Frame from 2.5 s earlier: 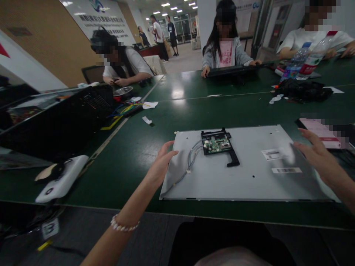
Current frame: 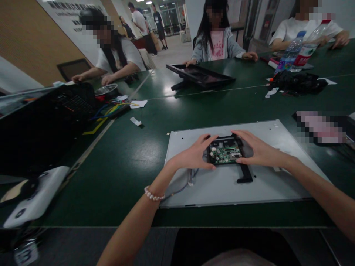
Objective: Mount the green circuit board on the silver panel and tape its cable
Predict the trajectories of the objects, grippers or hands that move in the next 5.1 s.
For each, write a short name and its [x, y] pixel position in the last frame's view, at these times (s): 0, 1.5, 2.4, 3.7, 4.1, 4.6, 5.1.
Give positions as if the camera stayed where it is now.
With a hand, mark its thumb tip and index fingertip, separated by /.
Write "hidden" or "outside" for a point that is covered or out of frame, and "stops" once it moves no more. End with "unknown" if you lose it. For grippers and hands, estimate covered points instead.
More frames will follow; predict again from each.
long white tape strip: [135, 121] [147, 122] [195, 167] [197, 174] [194, 170] [196, 172] [198, 172]
left hand: [215, 170]/[218, 136] [146, 127]/[146, 121] [208, 183]/[208, 174] [197, 180]/[197, 168] [195, 177]/[197, 169] [187, 170]/[186, 159] [142, 130]/[142, 127]
right hand: [238, 161]/[231, 131] [240, 154]/[234, 131] [237, 159]/[232, 134] [218, 209]/[201, 184] [219, 209]/[203, 186] [225, 198]/[208, 182] [243, 154]/[233, 140]

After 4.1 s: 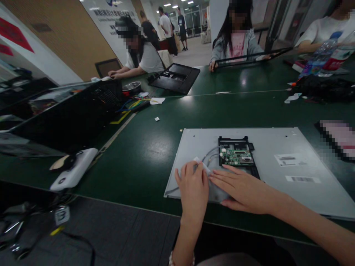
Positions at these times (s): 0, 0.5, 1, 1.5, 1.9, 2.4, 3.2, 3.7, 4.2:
small white tape piece: [157, 119] [157, 119] [157, 119] [179, 114] [199, 110] [228, 138] stops
left hand: [202, 172]/[205, 165] [195, 164]/[195, 154] [158, 123]/[159, 120] [159, 118]/[158, 120] [196, 112]/[197, 112] [225, 138]/[223, 140] [227, 140]/[227, 140] [225, 139]/[227, 139] [224, 132]/[228, 127]
right hand: [222, 205]/[209, 182] [229, 196]/[214, 178] [252, 156]/[243, 141] [259, 144]/[252, 133] [254, 145]/[248, 131] [252, 146]/[246, 133] [250, 147]/[246, 134] [250, 147]/[245, 133] [258, 143]/[254, 129]

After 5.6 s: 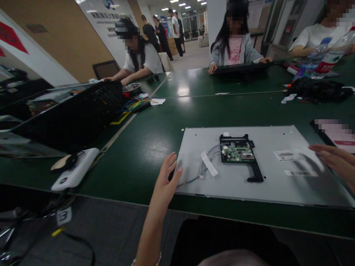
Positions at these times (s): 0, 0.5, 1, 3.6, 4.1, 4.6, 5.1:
silver metal panel: [248, 161] [231, 158] [206, 155] [164, 149] stops
green circuit board in black bracket: [237, 151] [237, 151] [237, 151] [237, 151] [237, 151] [154, 138] [149, 130]
left hand: [181, 168]/[175, 155] [164, 159]/[157, 149] [150, 149]/[145, 140] unknown
right hand: [321, 155]/[310, 149] [306, 152]/[299, 151] unknown

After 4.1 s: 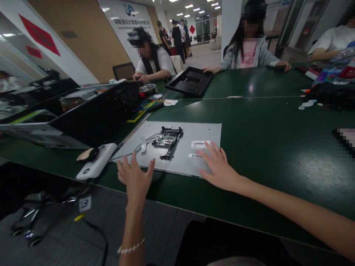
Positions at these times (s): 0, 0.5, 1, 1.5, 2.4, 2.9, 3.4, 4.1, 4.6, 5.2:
green circuit board in black bracket: [166, 139] [168, 136] [164, 128] stops
long white tape strip: [143, 146] [143, 146] [143, 146] [143, 146] [141, 113] hidden hidden hidden hidden hidden
left hand: [154, 159]/[137, 153] [172, 152]/[173, 141] [167, 138]/[170, 131] [167, 141]/[169, 134] [135, 115]/[133, 117] [163, 117]/[164, 116] [168, 119]/[170, 119] stops
right hand: [201, 173]/[196, 153] [197, 181]/[191, 167] [197, 180]/[191, 166] unknown

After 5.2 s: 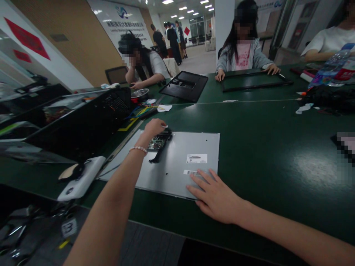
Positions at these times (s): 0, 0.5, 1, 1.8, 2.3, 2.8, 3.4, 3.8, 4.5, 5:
silver metal panel: [170, 160] [170, 160] [169, 166] [168, 169] [185, 171] [209, 172] [232, 178] [245, 178] [258, 177] [255, 176]
left hand: [163, 128]/[166, 126] [141, 134]/[138, 133] [135, 139]/[136, 146] unknown
right hand: [197, 204]/[186, 189] [205, 178]/[204, 158] [216, 175]/[215, 151] [217, 171]/[216, 149] [239, 169]/[236, 152] [268, 172]/[263, 162] [302, 171]/[303, 162] [318, 170]/[319, 164] [329, 168]/[333, 163] [298, 165]/[301, 145]

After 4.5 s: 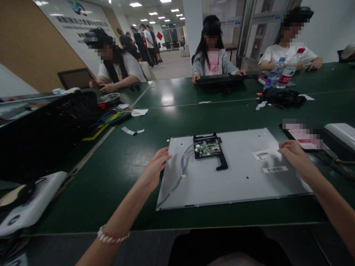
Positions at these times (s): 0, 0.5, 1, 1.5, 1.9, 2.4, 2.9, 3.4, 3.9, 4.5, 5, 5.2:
green circuit board in black bracket: [207, 148] [207, 148] [209, 147] [217, 153] [222, 156] [216, 155] [216, 156] [218, 157] stops
small white tape piece: [140, 131] [140, 131] [140, 131] [140, 131] [140, 131] [140, 131] [140, 131] [140, 131] [140, 131] [140, 131] [143, 132] [147, 134]
left hand: [172, 155]/[172, 149] [188, 156]/[178, 135] [200, 161]/[200, 132] [210, 167]/[209, 135] [212, 173]/[212, 139] [206, 172]/[207, 140] [206, 173]/[206, 140] [208, 175]/[206, 142] [208, 177]/[207, 143] [193, 153]/[193, 137] [150, 135]/[148, 131] [150, 135]/[149, 133]
right hand: [278, 149]/[281, 146] [257, 150]/[259, 134] [220, 158]/[214, 131] [230, 161]/[224, 134] [235, 165]/[228, 137] [227, 165]/[222, 138] [228, 164]/[222, 138] [230, 167]/[224, 140] [231, 168]/[225, 141] [231, 168]/[226, 140] stops

